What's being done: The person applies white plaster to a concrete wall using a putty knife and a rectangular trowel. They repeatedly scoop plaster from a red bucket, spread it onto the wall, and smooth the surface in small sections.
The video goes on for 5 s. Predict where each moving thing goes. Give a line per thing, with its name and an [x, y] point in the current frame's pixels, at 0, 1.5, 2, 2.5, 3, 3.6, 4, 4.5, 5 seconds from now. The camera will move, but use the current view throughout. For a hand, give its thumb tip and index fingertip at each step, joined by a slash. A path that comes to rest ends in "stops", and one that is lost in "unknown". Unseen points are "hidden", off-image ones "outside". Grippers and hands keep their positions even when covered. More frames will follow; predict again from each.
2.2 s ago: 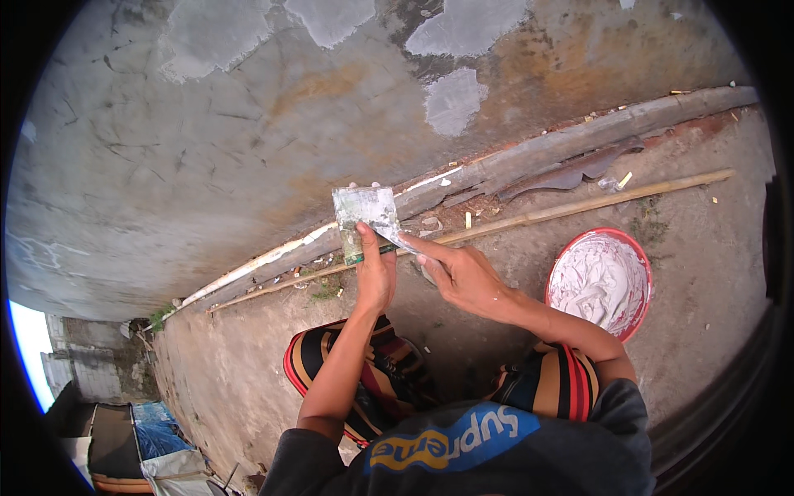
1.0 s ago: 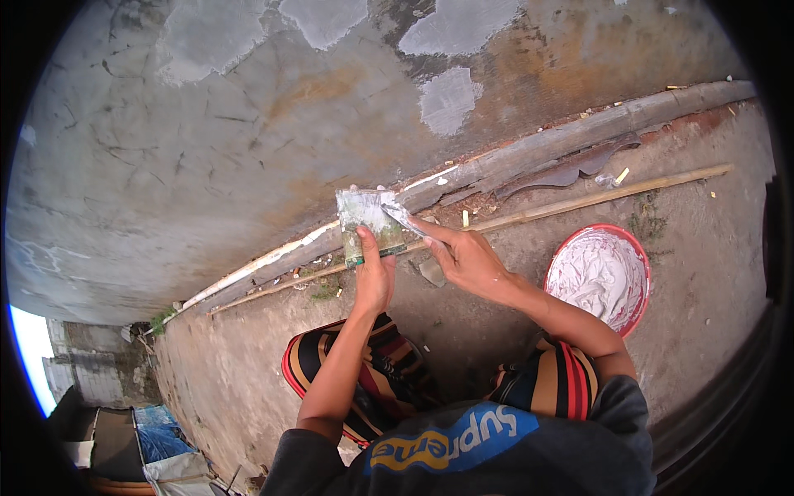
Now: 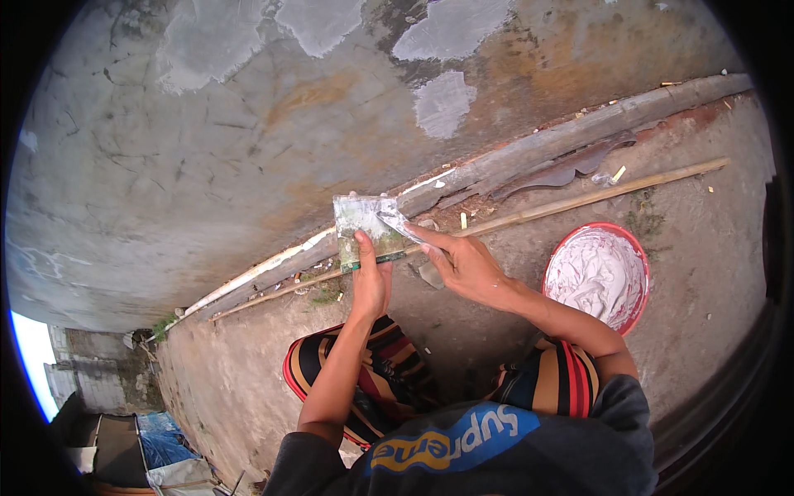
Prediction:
rectangular metal trowel with green grip: [367, 231] [356, 229] [358, 225] [387, 233] [379, 237] [389, 242] [392, 244] [413, 243] [405, 244]
putty knife with yellow handle: [408, 231] [406, 229] [405, 224] [438, 183] [420, 226] [428, 201] [427, 202] [442, 235] [424, 238]
left hand: [352, 231]/[372, 220] [339, 229]/[355, 220] [340, 226]/[356, 219] [368, 228]/[372, 223] [371, 230]/[364, 218] [389, 236]/[388, 230] [394, 236]/[391, 224] [388, 237]/[389, 226] [388, 237]/[381, 224]
right hand: [426, 241]/[410, 216] [425, 257]/[405, 232] [423, 246]/[406, 222] [452, 211]/[436, 187] [444, 244]/[420, 224] [449, 221]/[425, 193] [448, 223]/[428, 198] [464, 245]/[447, 230] [444, 256]/[427, 238]

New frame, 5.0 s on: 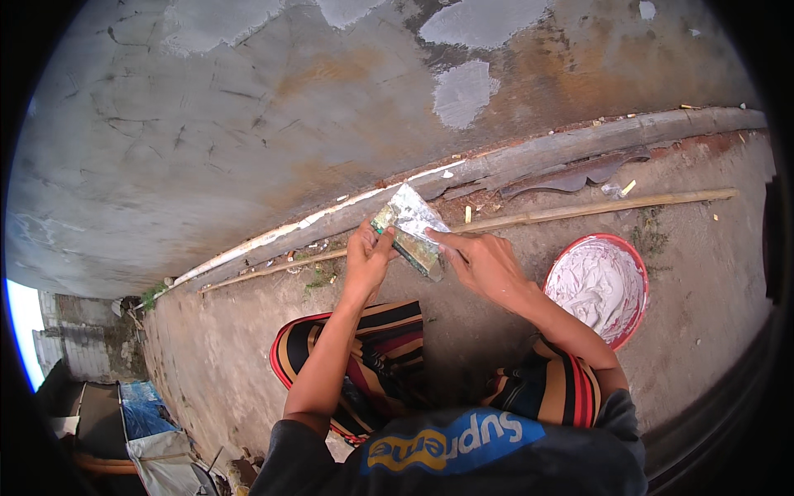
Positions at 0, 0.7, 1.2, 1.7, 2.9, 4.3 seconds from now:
rectangular metal trowel with green grip: [408, 236] [412, 232] [415, 234] [416, 214] [377, 209] [369, 204]
putty knife with yellow handle: [431, 232] [432, 226] [431, 222] [484, 181] [453, 210] [423, 228]
left hand: [392, 227]/[385, 212] [399, 229]/[394, 214] [404, 227]/[396, 213] [392, 219]/[386, 204] [375, 223]/[376, 212] [376, 213]/[380, 217]
right hand: [450, 252]/[433, 232] [451, 245]/[435, 224] [450, 231]/[440, 209] [468, 205]/[471, 206] [471, 225]/[461, 200] [445, 248]/[430, 223]

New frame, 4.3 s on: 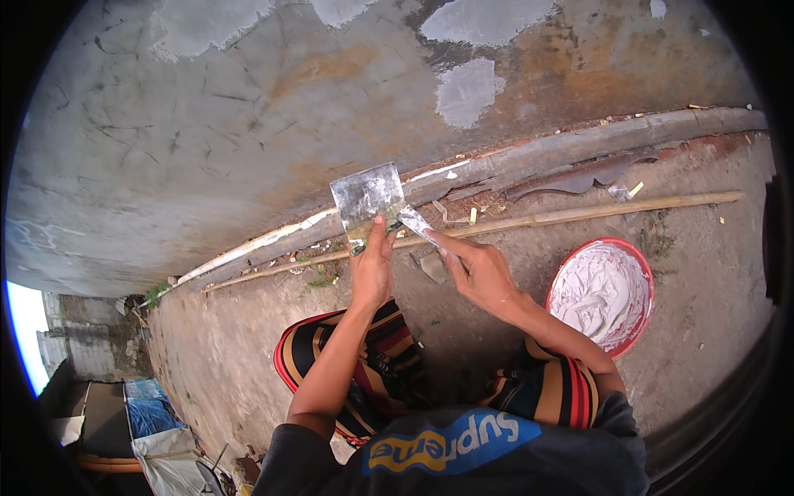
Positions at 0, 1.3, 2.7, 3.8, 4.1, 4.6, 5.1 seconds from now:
rectangular metal trowel with green grip: [370, 206] [391, 214] [412, 220] [427, 238] [408, 227] [437, 239] [441, 247]
putty knife with yellow handle: [426, 232] [441, 215] [439, 215] [447, 204] [463, 214] [472, 201] [455, 204]
left hand: [377, 216]/[382, 218] [398, 227]/[395, 228] [409, 237]/[411, 228] [425, 256]/[419, 241] [400, 238]/[401, 225] [433, 251]/[436, 222] [439, 257]/[449, 225]
right hand: [448, 252]/[433, 226] [461, 236]/[447, 209] [456, 248]/[440, 219] [470, 230]/[456, 202] [487, 224]/[478, 192] [478, 229]/[479, 200] [463, 238]/[457, 198]

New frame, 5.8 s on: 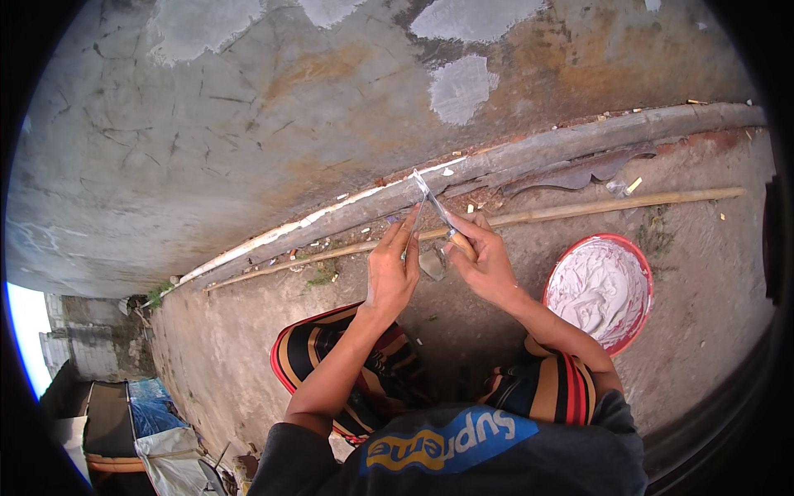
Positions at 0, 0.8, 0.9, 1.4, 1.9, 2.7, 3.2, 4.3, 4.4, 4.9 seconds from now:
rectangular metal trowel with green grip: [413, 231] [432, 243] [416, 233] [428, 239] [382, 214] [409, 222] [386, 212] [443, 241] [439, 240] [433, 236]
putty knife with yellow handle: [440, 212] [441, 211] [437, 223] [440, 218] [432, 233] [436, 225] [436, 223] [461, 214] [460, 217] [455, 220]
left hand: [417, 241]/[419, 209] [428, 251]/[428, 224] [420, 244]/[419, 217] [422, 245]/[420, 214] [385, 225]/[381, 216] [416, 236]/[413, 213] [390, 223]/[385, 214] [437, 251]/[447, 220] [436, 250]/[445, 219] [428, 242]/[433, 212]
right hand: [447, 250]/[443, 212] [445, 247]/[439, 215] [442, 253]/[437, 219] [443, 254]/[439, 225] [447, 264]/[435, 237] [445, 247]/[437, 224] [452, 237]/[440, 217] [469, 214]/[455, 209] [468, 217]/[456, 212] [462, 224]/[455, 221]

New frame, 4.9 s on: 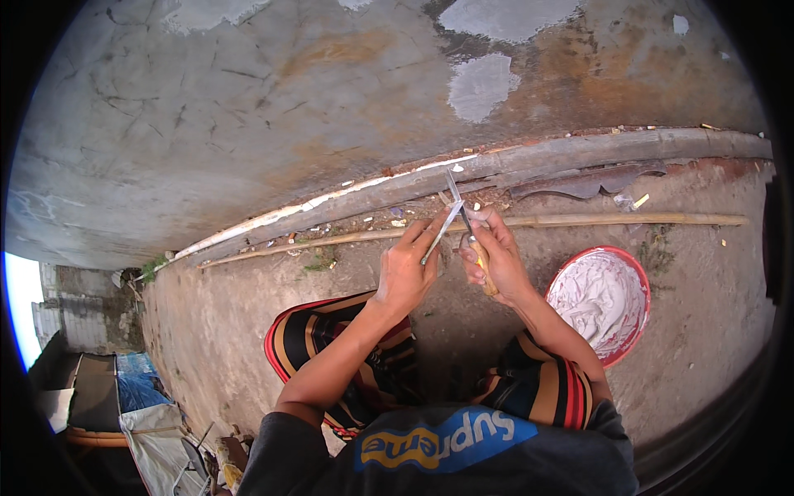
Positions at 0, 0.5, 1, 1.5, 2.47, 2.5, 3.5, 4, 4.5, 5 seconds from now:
rectangular metal trowel with green grip: [442, 232] [442, 224] [379, 216] [395, 217] [513, 347] [516, 350] [529, 356] [517, 332] [491, 264] [517, 273]
putty knife with yellow handle: [465, 218] [470, 210] [465, 236] [495, 252] [607, 329] [609, 328] [604, 322] [602, 328] [618, 322] [618, 310]
left hand: [436, 237]/[444, 207] [426, 234]/[435, 196] [366, 222]/[359, 221] [383, 218]/[391, 199] [499, 340]/[514, 333] [502, 343]/[516, 337] [517, 353]/[526, 349] [520, 332]/[525, 328] [486, 259]/[493, 245] [514, 258]/[521, 255]
right hand: [472, 223]/[465, 219] [477, 218]/[470, 219] [466, 246]/[462, 231] [498, 267]/[496, 254] [610, 345]/[614, 327] [612, 343]/[615, 327] [606, 331]/[609, 320] [610, 332]/[604, 323] [620, 332]/[620, 321] [618, 334]/[620, 316]

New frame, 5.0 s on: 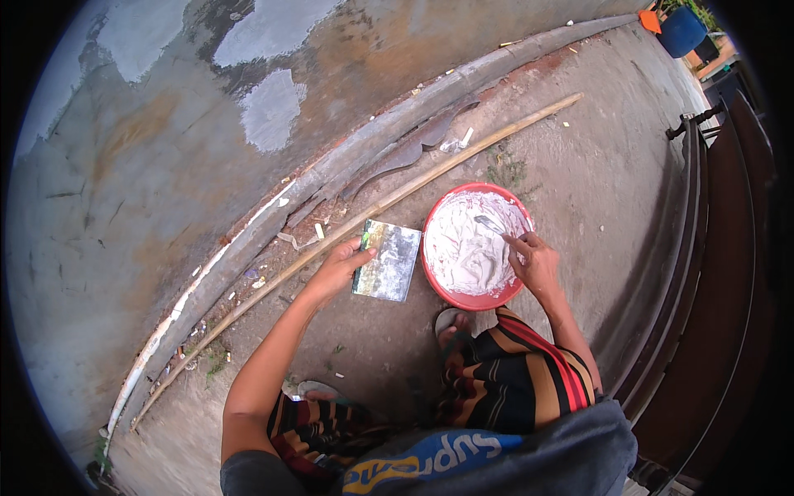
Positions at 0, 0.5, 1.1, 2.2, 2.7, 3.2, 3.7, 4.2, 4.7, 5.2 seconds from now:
rectangular metal trowel with green grip: [386, 260] [396, 265] [422, 283] [419, 287] [420, 291] [422, 293] [425, 298] [419, 292] stops
putty knife with yellow handle: [500, 231] [520, 239] [501, 250] [483, 243] [478, 230] [472, 231] [470, 241] [477, 249] [499, 241] [471, 207]
left hand: [374, 248]/[380, 243] [381, 253]/[384, 242] [407, 267]/[419, 260] [403, 272]/[416, 263] [404, 274]/[417, 266] [406, 276]/[419, 268] [412, 284]/[428, 278] [407, 274]/[428, 268] [400, 277]/[420, 270] [400, 277]/[416, 270]
right hand: [514, 248]/[506, 235] [526, 251]/[524, 237] [505, 256]/[504, 247] [489, 245]/[489, 239] [489, 240]/[486, 237] [487, 243]/[478, 238] [478, 243]/[480, 241] [487, 249]/[480, 242] [498, 242]/[489, 240] [482, 213]/[477, 200]

